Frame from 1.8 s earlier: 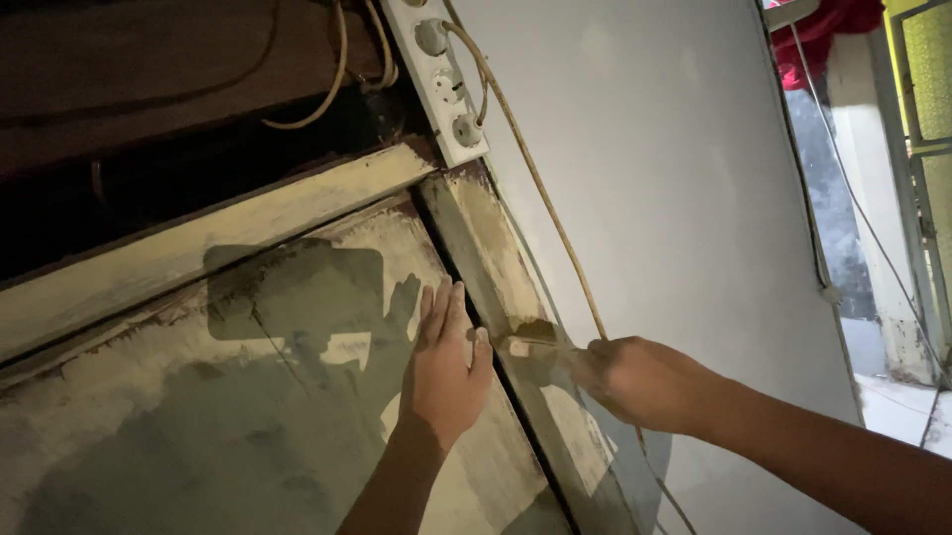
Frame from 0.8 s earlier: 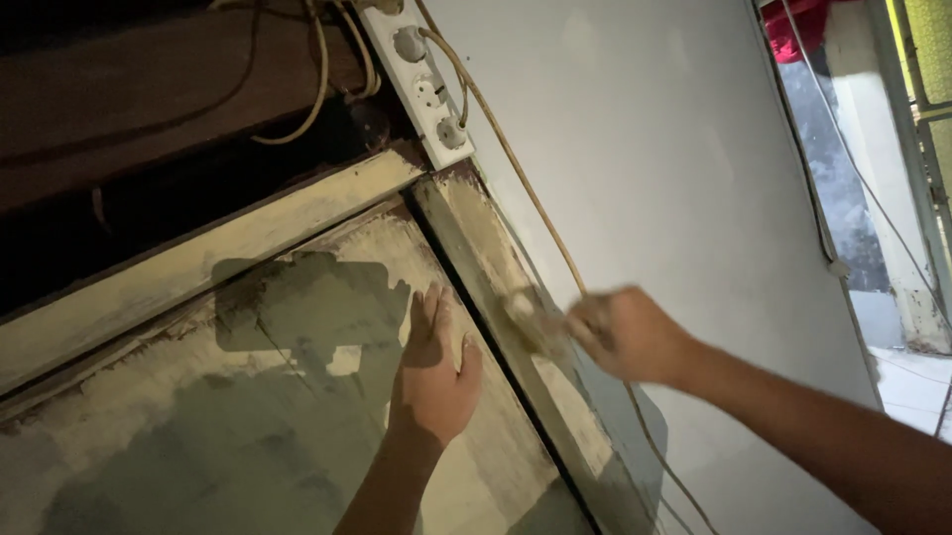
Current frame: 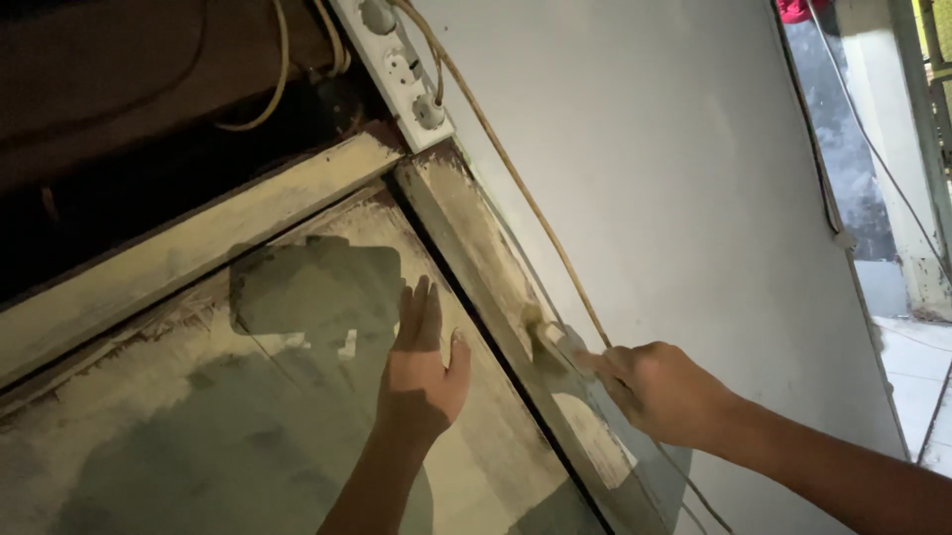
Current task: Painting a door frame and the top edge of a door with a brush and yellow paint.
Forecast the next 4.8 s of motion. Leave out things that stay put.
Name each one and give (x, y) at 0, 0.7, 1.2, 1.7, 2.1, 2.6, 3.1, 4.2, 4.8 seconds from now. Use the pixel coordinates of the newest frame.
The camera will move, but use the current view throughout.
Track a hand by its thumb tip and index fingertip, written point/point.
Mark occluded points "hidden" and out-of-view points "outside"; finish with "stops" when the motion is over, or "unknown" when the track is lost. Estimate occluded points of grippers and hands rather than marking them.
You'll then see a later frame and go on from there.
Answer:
paintbrush with orange handle: (577, 357) (516, 225) (484, 202) (537, 277) (491, 214) (623, 432) (557, 319) (623, 432) (529, 277)
left hand: (457, 336)/(428, 284) (447, 325)/(422, 282) (458, 309)/(429, 257) (462, 291)/(434, 246) (458, 286)/(429, 240) (468, 307)/(443, 262) (466, 310)/(441, 260) (465, 338)/(440, 288) (458, 325)/(432, 274)
right hand: (600, 372)/(575, 350) (549, 262)/(539, 245) (541, 256)/(512, 206) (563, 291)/(558, 288) (528, 244)/(504, 215) (664, 465)/(634, 434) (606, 325)/(596, 314) (664, 454)/(654, 452) (582, 327)/(567, 279)

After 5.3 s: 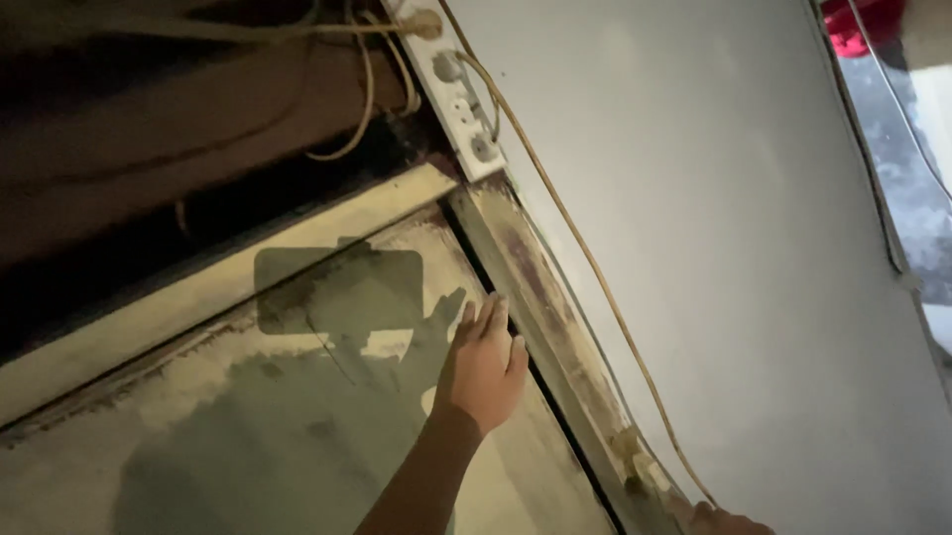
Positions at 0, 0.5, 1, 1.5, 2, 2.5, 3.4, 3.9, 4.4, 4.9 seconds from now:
paintbrush with orange handle: (666, 493) (603, 388) (532, 257) (615, 394) outside outside outside outside outside outside
left hand: (516, 344)/(499, 299) (509, 360)/(496, 314) (501, 382)/(486, 337) (501, 401)/(484, 356) (572, 534)/(553, 482) outside outside outside outside outside
right hand: (687, 524)/(694, 505) (645, 406)/(650, 409) (566, 295)/(573, 280) (644, 426)/(629, 402) outside outside outside outside outside outside

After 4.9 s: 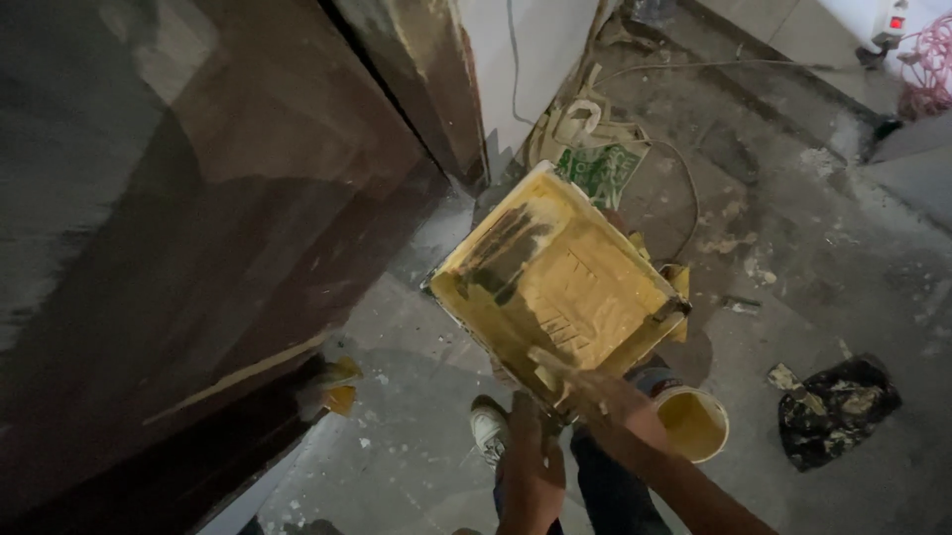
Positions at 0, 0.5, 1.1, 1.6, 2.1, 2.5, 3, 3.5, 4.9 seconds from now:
paintbrush with orange handle: (565, 380) (641, 324) (640, 296) (577, 300) (548, 346) (573, 319) (539, 257) (542, 231) (481, 338)
left hand: (548, 442)/(527, 398) (538, 437)/(516, 400) (546, 448)/(524, 419) unknown
right hand: (586, 401)/(578, 379) (646, 373)/(642, 349) (637, 341)/(631, 324) (609, 352)/(602, 326) (565, 358)/(564, 358) (606, 364)/(580, 339) (542, 295)/(532, 278) (543, 268)/(538, 245) (490, 358)/(483, 344)

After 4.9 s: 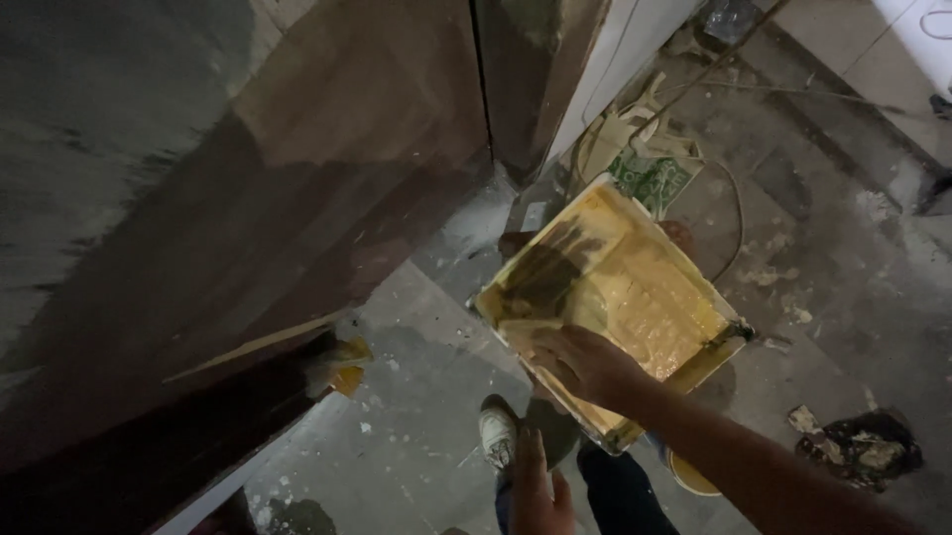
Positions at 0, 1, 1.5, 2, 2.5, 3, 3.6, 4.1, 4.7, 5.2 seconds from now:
paintbrush with orange handle: (538, 336) (607, 328) (634, 350) (633, 333) (655, 336) (661, 345) (660, 328) (656, 332) (663, 350) (666, 329)
left hand: (555, 471)/(534, 427) (561, 464)/(544, 420) (637, 367)/(618, 317) (632, 326)/(617, 279) (615, 341)/(598, 294) (614, 358)/(598, 314) (605, 389)/(578, 349) (589, 385)/(567, 346) (585, 378)/(564, 349) (597, 386)/(572, 346)
right hand: (546, 358)/(539, 343) (625, 367)/(627, 341) (642, 369)/(651, 352) (638, 373)/(634, 352) (663, 384)/(660, 366) (666, 369)/(673, 343) (666, 350)/(665, 338) (667, 359)/(660, 343) (681, 368)/(680, 353) (662, 369)/(666, 339)

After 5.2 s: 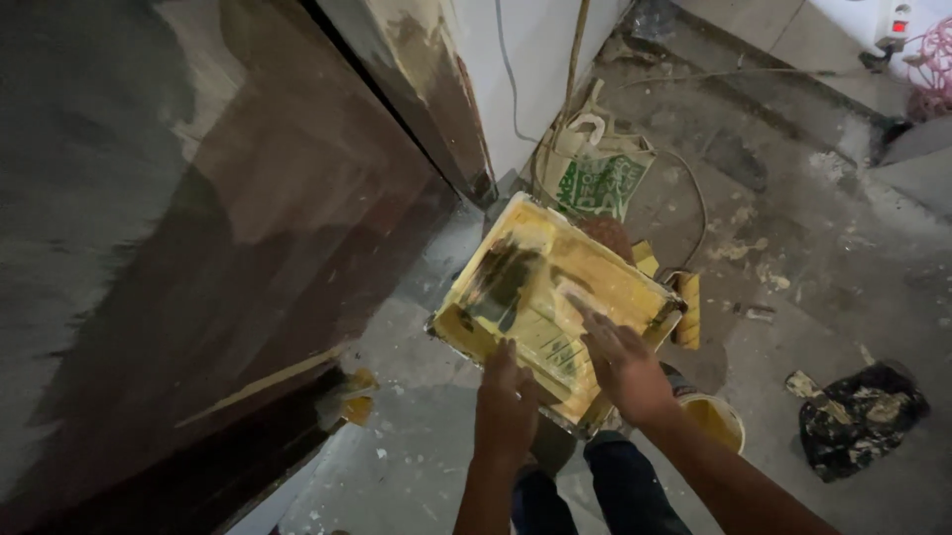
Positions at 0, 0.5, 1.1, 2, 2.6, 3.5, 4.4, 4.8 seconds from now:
paintbrush with orange handle: (586, 312) (587, 325) (590, 346) (537, 360) (342, 462) hidden hidden hidden
left hand: (531, 371)/(511, 340) (551, 369)/(519, 331) (545, 375)/(516, 334) (464, 433)/(409, 383) outside unknown
right hand: (589, 348)/(586, 321) (591, 357)/(586, 338) (604, 381)/(589, 353) (573, 381)/(575, 353) (412, 508)/(389, 420) unknown

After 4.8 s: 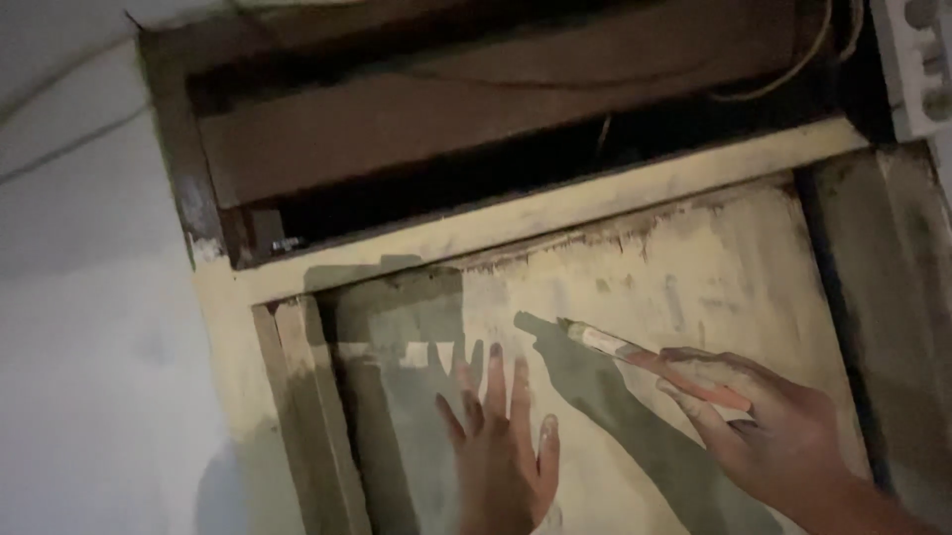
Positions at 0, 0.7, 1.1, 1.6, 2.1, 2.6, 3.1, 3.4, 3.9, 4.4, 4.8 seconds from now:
paintbrush with orange handle: (649, 361) (610, 174) (582, 124) (569, 61) (571, 45) (532, 57) (627, 42) (584, 44) (505, 77) (605, 37) (476, 87)
left hand: (547, 420)/(516, 359) (510, 248)/(477, 191) (500, 219)/(478, 159) (494, 197)/(471, 138) (499, 193)/(478, 137) (490, 163)/(461, 105) (474, 170)/(445, 114) (470, 173)/(443, 119) (454, 169)/(420, 116) (457, 172)/(423, 125) (436, 177)/(397, 124)
right hand: (672, 391)/(681, 354) (639, 196)/(627, 170) (588, 149)/(582, 121) (569, 76)/(569, 67) (555, 67)/(559, 47) (549, 24)/(565, 19) (645, 4)/(665, 25) (569, 48)/(582, 50) (523, 43)/(539, 54) (593, 29)/(607, 42) (477, 77)/(487, 69)

